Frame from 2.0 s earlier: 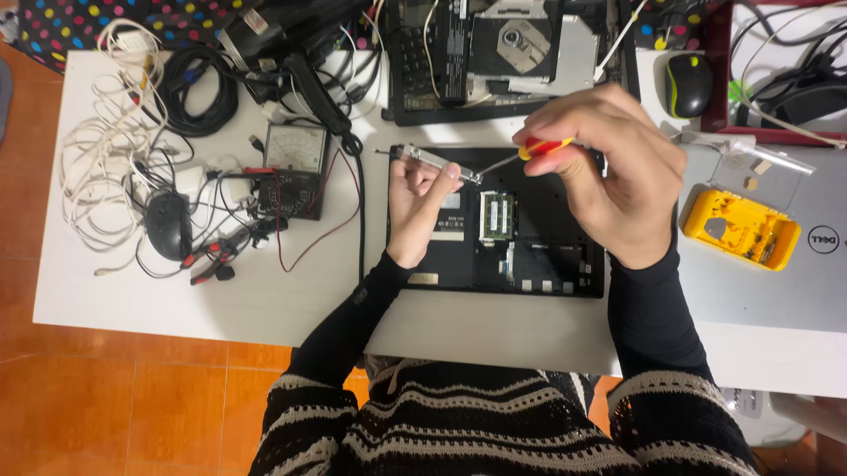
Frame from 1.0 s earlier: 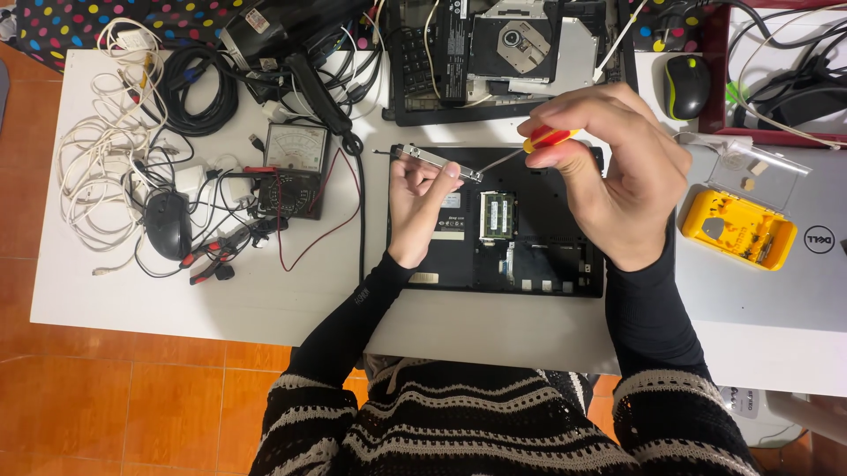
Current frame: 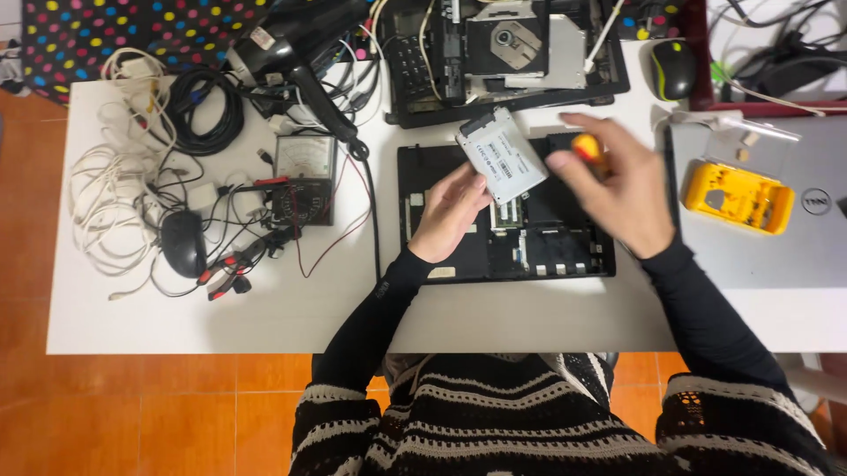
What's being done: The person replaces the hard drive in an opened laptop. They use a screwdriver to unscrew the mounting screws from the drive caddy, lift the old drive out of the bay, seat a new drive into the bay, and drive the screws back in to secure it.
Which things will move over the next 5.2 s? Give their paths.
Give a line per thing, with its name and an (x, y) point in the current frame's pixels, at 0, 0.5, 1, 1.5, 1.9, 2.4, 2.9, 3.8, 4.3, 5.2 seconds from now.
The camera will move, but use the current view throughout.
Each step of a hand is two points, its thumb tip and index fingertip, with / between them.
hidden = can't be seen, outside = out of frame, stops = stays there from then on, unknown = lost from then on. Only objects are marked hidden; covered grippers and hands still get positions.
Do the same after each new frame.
red and yellow screwdriver: (588, 149) (564, 216) (541, 240) (538, 226) (531, 226) (535, 225) outside outside (783, 200) (766, 194)
hard drive in metal caddy: (503, 156) (513, 173) (501, 196) (499, 199) (498, 193) (499, 194) (495, 186) (506, 185) (513, 190) (519, 193)
left hand: (480, 181)/(497, 157) (513, 206)/(446, 135) (525, 226)/(466, 170) (523, 226)/(471, 172) (522, 227)/(475, 165) (525, 226)/(479, 169) (521, 219)/(472, 155) (526, 220)/(490, 157) stops
right hand: (553, 159)/(568, 122) (541, 195)/(545, 179) (517, 222)/(529, 211) (505, 219)/(520, 204) (507, 214)/(511, 194) (509, 217)/(515, 192) outside (841, 205)/(841, 201) (779, 203)/(789, 199) (769, 210)/(798, 215)

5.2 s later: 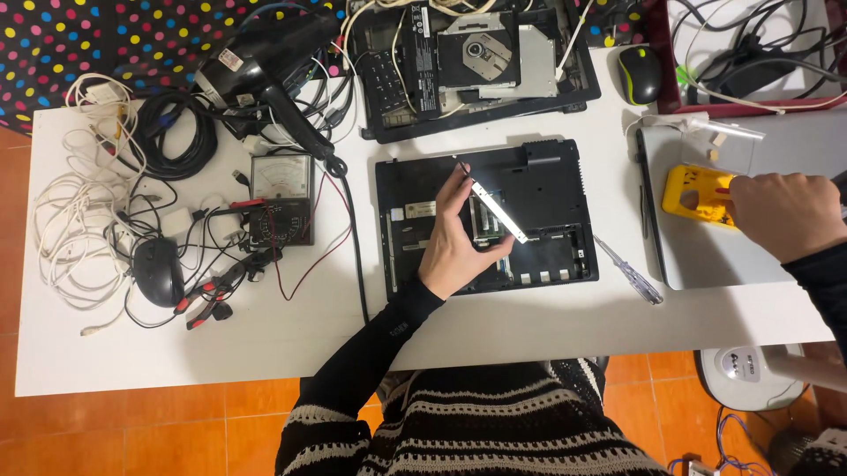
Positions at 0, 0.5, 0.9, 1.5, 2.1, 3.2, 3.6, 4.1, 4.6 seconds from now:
red and yellow screwdriver: (725, 193) (733, 184) (750, 180) (699, 181) (529, 184) (528, 186) (526, 191) (537, 187) (546, 199)
hard drive in metal caddy: (496, 209) (498, 208) (497, 204) (496, 203) (458, 178) (462, 181) (462, 182) (471, 189) (495, 213)
left hand: (512, 236)/(469, 181) (514, 236)/(469, 180) (513, 233)/(469, 177) (514, 231)/(467, 172) (491, 206)/(425, 155) (491, 210)/(430, 154) (490, 211)/(429, 156) (496, 219)/(439, 160) (504, 242)/(471, 178)
right hand: (730, 208)/(756, 210) (741, 197)/(761, 203) (749, 191)/(772, 188) (686, 189)/(693, 173) (530, 191)/(531, 173) (534, 194)/(527, 175) (529, 196)/(525, 181) (527, 197)/(531, 179) (524, 202)/(529, 191)

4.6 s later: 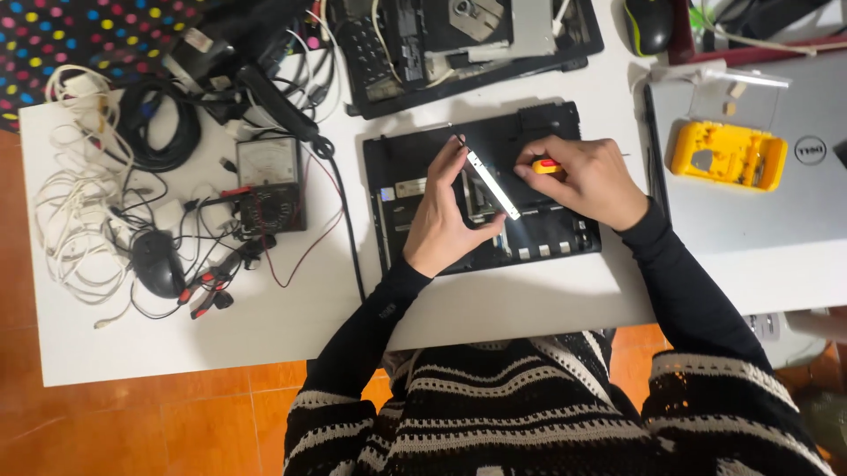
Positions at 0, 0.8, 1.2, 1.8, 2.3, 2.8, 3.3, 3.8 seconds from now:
red and yellow screwdriver: (547, 167) (548, 195) (549, 200) (545, 201) (547, 202) (558, 185) (562, 178) (542, 202)
hard drive in metal caddy: (491, 184) (504, 200) (501, 199) (497, 192) (499, 194) (500, 193) (502, 204) (502, 205)
left hand: (503, 214)/(462, 148) (508, 225)/(494, 170) (499, 216)/(493, 172) (496, 212)/(492, 169) (495, 209)/(487, 170) (486, 202)/(499, 175) (501, 226)/(494, 179) (506, 233)/(489, 173)
right hand: (522, 171)/(528, 158) (512, 195)/(520, 179) (513, 195)/(519, 182) (511, 192)/(519, 179) (511, 194)/(518, 180) (519, 196)/(521, 183) stops

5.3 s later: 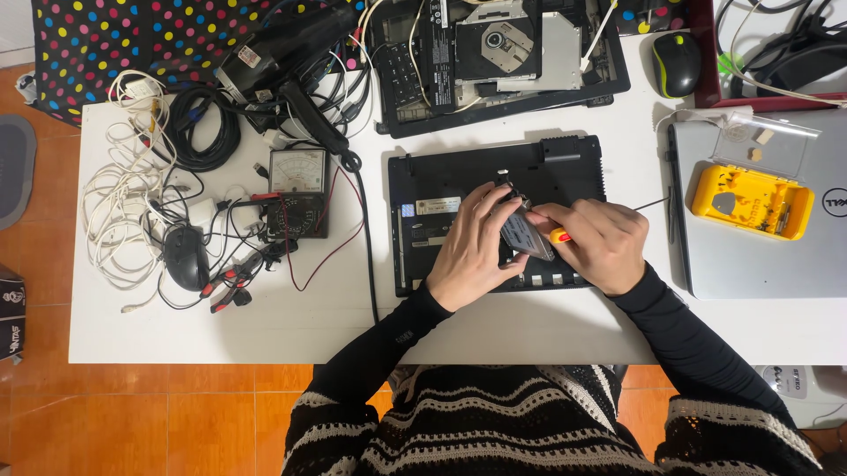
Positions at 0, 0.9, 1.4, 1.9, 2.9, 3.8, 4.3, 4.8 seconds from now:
red and yellow screwdriver: (561, 235) (560, 237) (560, 239) (569, 238) (561, 235) (561, 237) (590, 226) (627, 190)
left hand: (524, 256)/(512, 198) (532, 264)/(513, 199) (532, 266)/(510, 200) (527, 254)/(513, 202) (529, 261)/(513, 204) (533, 269)/(515, 207) (539, 281)/(510, 204) (533, 280)/(494, 193)
right hand: (539, 225)/(543, 208) (533, 223)/(542, 207) (543, 226)/(537, 209) (539, 222)/(541, 209) (533, 224)/(542, 211) (526, 227)/(542, 215) (555, 233)/(568, 200) unknown

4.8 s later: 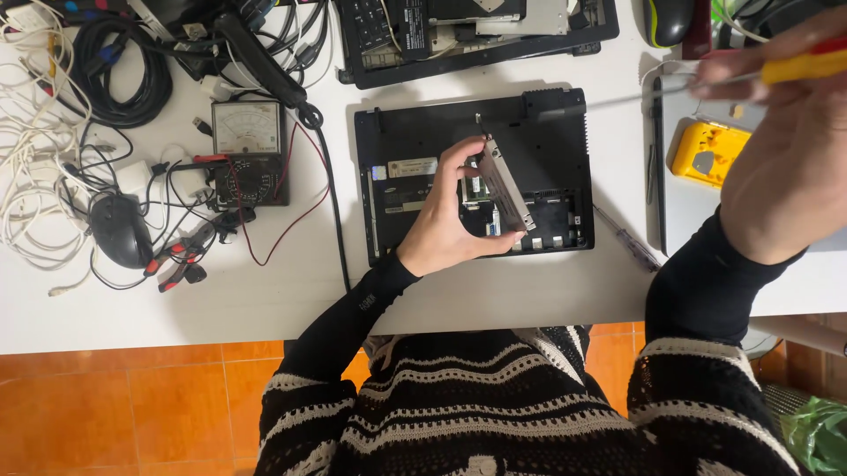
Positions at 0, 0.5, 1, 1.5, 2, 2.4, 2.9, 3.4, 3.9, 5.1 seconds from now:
red and yellow screwdriver: (630, 138) (689, 86) (665, 85) (627, 103) (618, 103) (614, 99) (599, 98) (605, 93) (610, 74) (633, 102)
hard drive in metal caddy: (504, 186) (514, 195) (513, 196) (513, 195) (510, 197) (510, 199) (508, 205) (511, 206) (511, 207) (502, 200)
left hand: (517, 237)/(478, 141) (521, 243)/(487, 145) (522, 243)/(487, 147) (519, 241)/(489, 148) (517, 242)/(487, 151) (517, 249)/(495, 151) (511, 255)/(494, 160) (512, 258)/(497, 162) (514, 262)/(499, 161) (514, 245)/(481, 155)

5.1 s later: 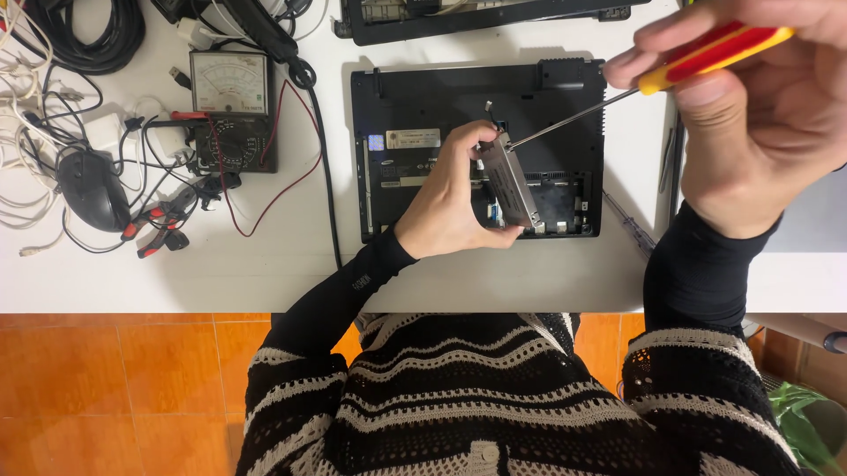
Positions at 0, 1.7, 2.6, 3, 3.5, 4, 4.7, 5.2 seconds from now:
red and yellow screwdriver: (658, 81) hidden (643, 88) (649, 92) (652, 90) (638, 98) (642, 90) (629, 97)
hard drive in metal caddy: (510, 182) (516, 200) (515, 195) (513, 193) (513, 190) (510, 190) (507, 181) (506, 182)
left hand: (518, 231)/(491, 132) (520, 254)/(504, 144) (517, 247)/(501, 142) (516, 244)/(496, 142) (517, 244)/(495, 140) (517, 242)/(494, 139) (514, 236)/(487, 135) (513, 234)/(486, 135)

